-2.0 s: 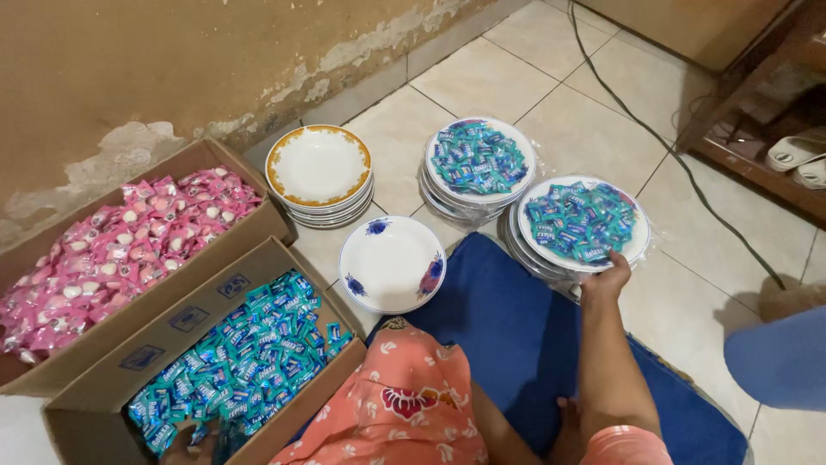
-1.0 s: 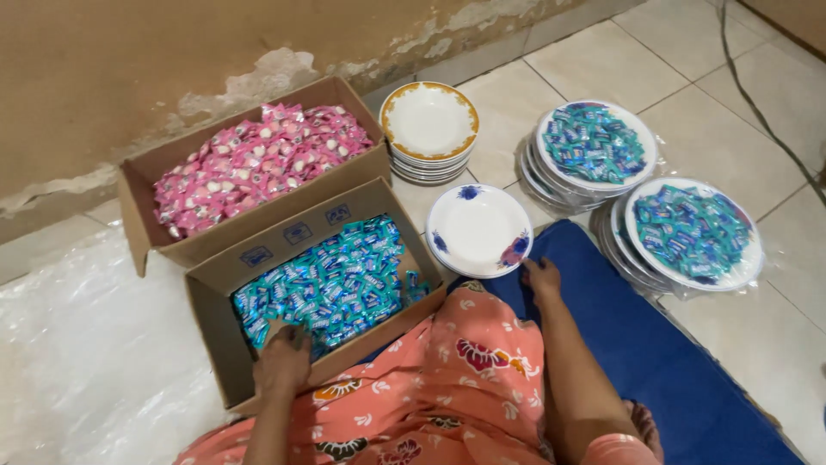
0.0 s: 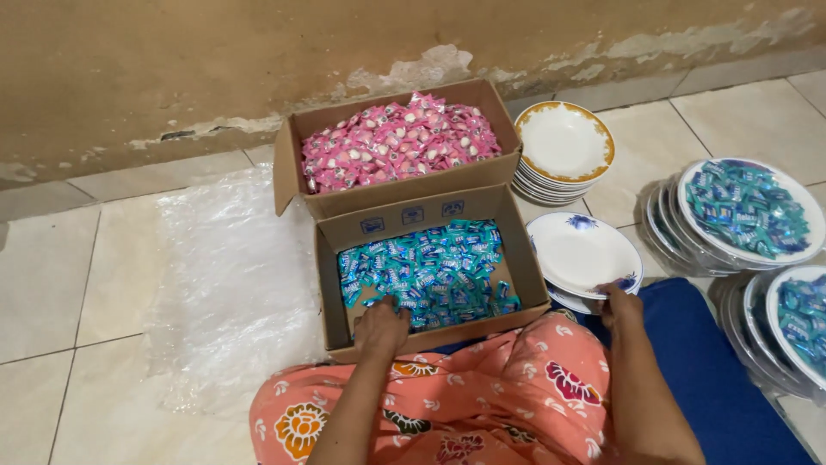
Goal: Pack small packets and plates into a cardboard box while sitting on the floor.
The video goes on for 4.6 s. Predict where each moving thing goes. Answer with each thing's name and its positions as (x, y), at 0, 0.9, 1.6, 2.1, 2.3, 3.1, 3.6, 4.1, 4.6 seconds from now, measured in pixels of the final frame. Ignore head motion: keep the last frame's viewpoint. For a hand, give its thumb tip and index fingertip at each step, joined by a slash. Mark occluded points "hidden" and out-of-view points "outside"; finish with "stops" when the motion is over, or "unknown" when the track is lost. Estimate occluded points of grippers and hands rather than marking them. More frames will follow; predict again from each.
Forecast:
white plate with blue flowers: (583, 256) (586, 285) (601, 292) (526, 377) (502, 376) (486, 321) (482, 317) (476, 347) (460, 329)
clear plastic bag: (235, 284) (238, 281) (200, 175) (451, 163) (455, 201) (427, 232) (399, 249) (422, 254) (446, 290)
left hand: (402, 310)/(395, 303) (238, 328)/(212, 335) (189, 181)/(199, 186) (382, 226)/(382, 234) (400, 250)/(401, 260) (418, 306)/(424, 306) (429, 325)/(437, 320) (414, 333)/(426, 329) (417, 342)/(426, 340)
right hand: (600, 287)/(608, 292) (604, 335)/(617, 323) (612, 345)/(623, 323) (585, 404)/(584, 353) (560, 401)/(544, 371) (519, 361)/(526, 335) (504, 357)/(511, 348) (544, 392)/(532, 302) (518, 338)/(518, 337)

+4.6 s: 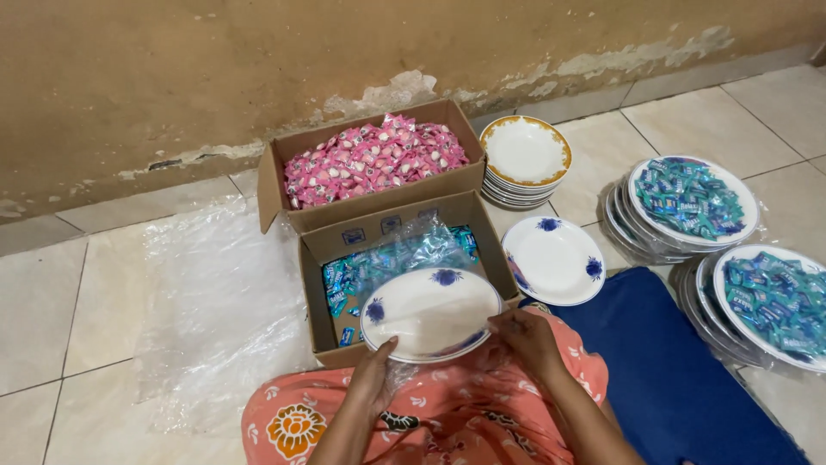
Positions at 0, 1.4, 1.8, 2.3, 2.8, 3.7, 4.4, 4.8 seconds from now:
white plate with blue flowers: (431, 315) (415, 303) (415, 306) (415, 308) (412, 304) (419, 306) stops
clear plastic bag: (419, 284) (427, 327) (429, 335) (423, 327) (419, 323) (422, 320) stops
left hand: (398, 338)/(406, 336) (367, 362)/(373, 351) (375, 382)/(380, 380) (365, 348)/(370, 346) (366, 358)/(367, 357) (363, 331)/(369, 333) (375, 338)/(363, 353) (374, 324)/(371, 318)
right hand: (490, 325)/(490, 326) (503, 343)/(494, 325) (513, 331)/(510, 334) (507, 302)/(505, 286) (481, 339)/(484, 311) (491, 299)/(491, 287) (486, 299)/(485, 294) (475, 297)/(476, 276)

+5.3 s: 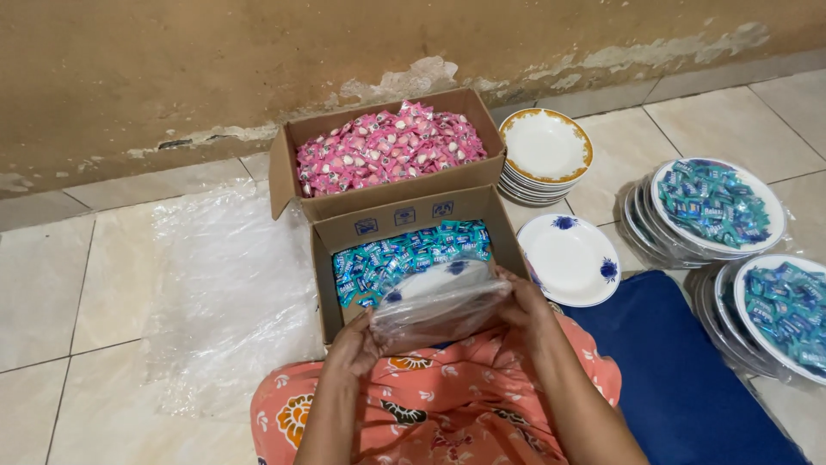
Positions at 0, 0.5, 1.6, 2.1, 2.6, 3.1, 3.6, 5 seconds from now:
white plate with blue flowers: (438, 297) (433, 294) (434, 301) (436, 302) (444, 307) (441, 323) (425, 299) (449, 279)
clear plastic bag: (439, 309) (437, 309) (436, 305) (438, 306) (444, 312) (440, 327) (426, 302) (450, 281)
left hand: (372, 309)/(378, 313) (396, 322)/(386, 314) (389, 319)/(376, 304) (378, 313)/(379, 304) (386, 319)/(385, 324) (380, 311)/(401, 311) (379, 309)/(379, 317) (369, 283)/(375, 289)
right hand: (495, 282)/(489, 268) (503, 300)/(502, 292) (495, 276)/(493, 268) (488, 281)/(495, 281) (504, 275)/(505, 279) (512, 291)/(509, 297) (477, 235)/(472, 246) (505, 254)/(509, 245)

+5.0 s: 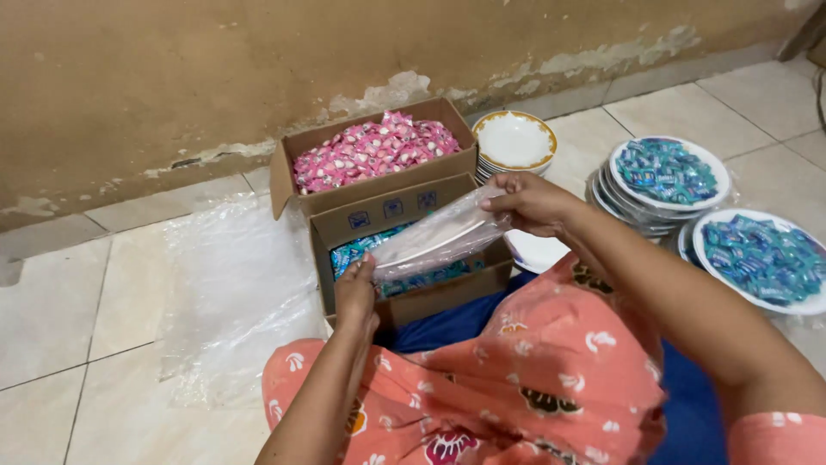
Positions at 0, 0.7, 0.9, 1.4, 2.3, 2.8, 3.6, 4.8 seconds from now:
white plate with blue flowers: (436, 239) (445, 300) (438, 295) (433, 309) (435, 295) (432, 272) (425, 282) (410, 209)
clear plastic bag: (438, 240) (445, 308) (440, 304) (433, 317) (435, 308) (432, 287) (425, 288) (415, 220)
left hand: (368, 255)/(374, 262) (385, 335)/(386, 334) (387, 345)/(390, 352) (373, 357)/(375, 362) (377, 351)/(373, 339) (376, 316)/(372, 301) (371, 290)/(366, 281) (352, 228)/(356, 223)
right hand: (478, 203)/(482, 197) (513, 323)/(508, 302) (524, 314)/(520, 299) (504, 326)/(495, 321) (499, 296)/(494, 293) (483, 293)/(486, 269) (475, 261)/(470, 250) (477, 203)/(479, 205)

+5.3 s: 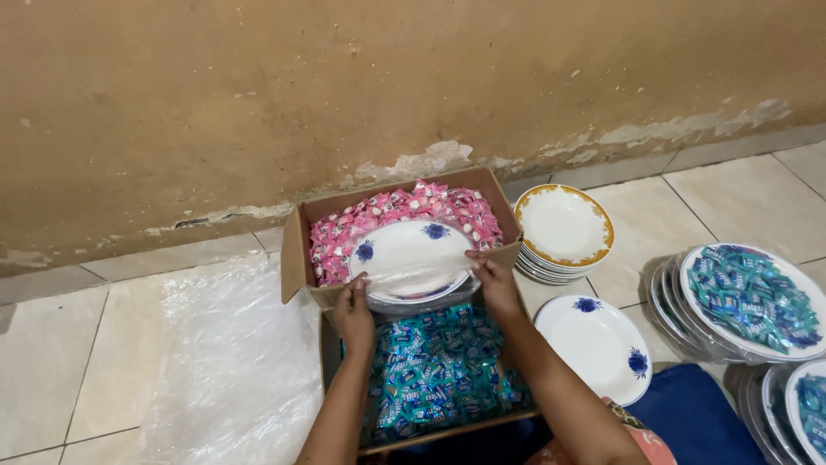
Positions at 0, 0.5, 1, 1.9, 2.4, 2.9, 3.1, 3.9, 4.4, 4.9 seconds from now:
white plate with blue flowers: (412, 261) (408, 261) (406, 250) (401, 239) stops
clear plastic bag: (412, 269) (408, 268) (406, 256) (405, 249) stops
bunch of blue candy packets: hidden hidden hidden hidden hidden hidden hidden (481, 361) (468, 364) (419, 255)
left hand: (359, 281)/(368, 279) (399, 296)/(346, 278) (400, 289)/(364, 287) (399, 363)/(393, 348) (417, 387)/(411, 341) (393, 391)/(406, 387) (388, 392)/(411, 376) (396, 397)/(402, 387) (391, 398)/(394, 378) (401, 386)/(397, 372)
right hand: (471, 265)/(470, 267) (434, 283)/(432, 253) (431, 240)/(424, 234) (467, 306)/(463, 301) (440, 365)/(436, 322) (471, 370)/(453, 353) (486, 363)/(469, 331) (480, 367)/(477, 354) (471, 370)/(465, 350) (433, 253)/(435, 246)

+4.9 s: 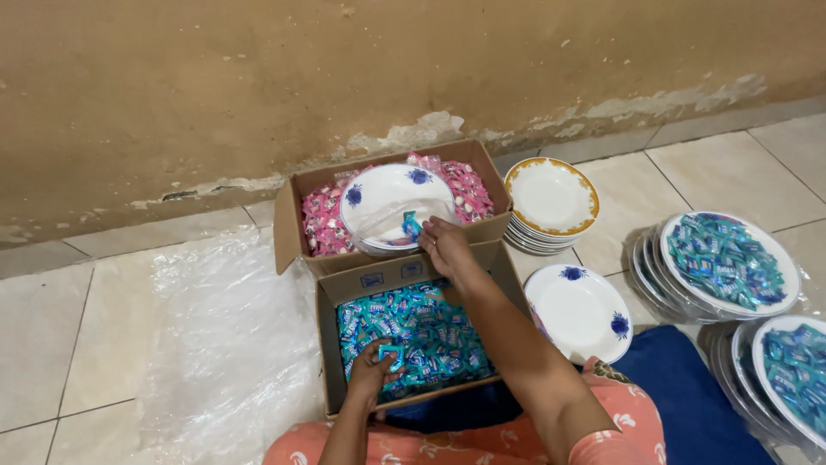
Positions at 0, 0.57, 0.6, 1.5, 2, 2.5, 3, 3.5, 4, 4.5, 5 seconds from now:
bunch of blue candy packets: (412, 226) (393, 209) stops
bunch of blue candy packets: (391, 357) (408, 244) (406, 237) (415, 195) stops
bunch of blue candy packets: hidden hidden hidden (455, 356) (462, 319) (435, 252) (408, 218) stops
bunch of blue candy packets: hidden hidden hidden hidden (390, 343) (395, 347) (396, 341) (389, 233) (417, 219) stops
bunch of blue candy packets: hidden hidden hidden hidden hidden hidden hidden hidden hidden (443, 335) (448, 316)
left hand: (395, 353)/(391, 341) (401, 243)/(404, 245) (400, 235)/(405, 238) (402, 374)/(408, 368) (396, 349)/(397, 338) (397, 347)/(393, 342) (396, 333)/(394, 328) (387, 236)/(377, 223) (418, 394)/(418, 367) (393, 383)/(403, 381) (388, 380)/(394, 379)
right hand: (426, 223)/(427, 217) (464, 368)/(456, 353) (464, 370)/(457, 351) (461, 372)/(451, 355) (458, 329)/(454, 312) (429, 255)/(431, 242) (440, 237)/(436, 221) (447, 353)/(441, 338) (455, 388)/(437, 369) (450, 351)/(439, 324) (449, 327)/(453, 310)

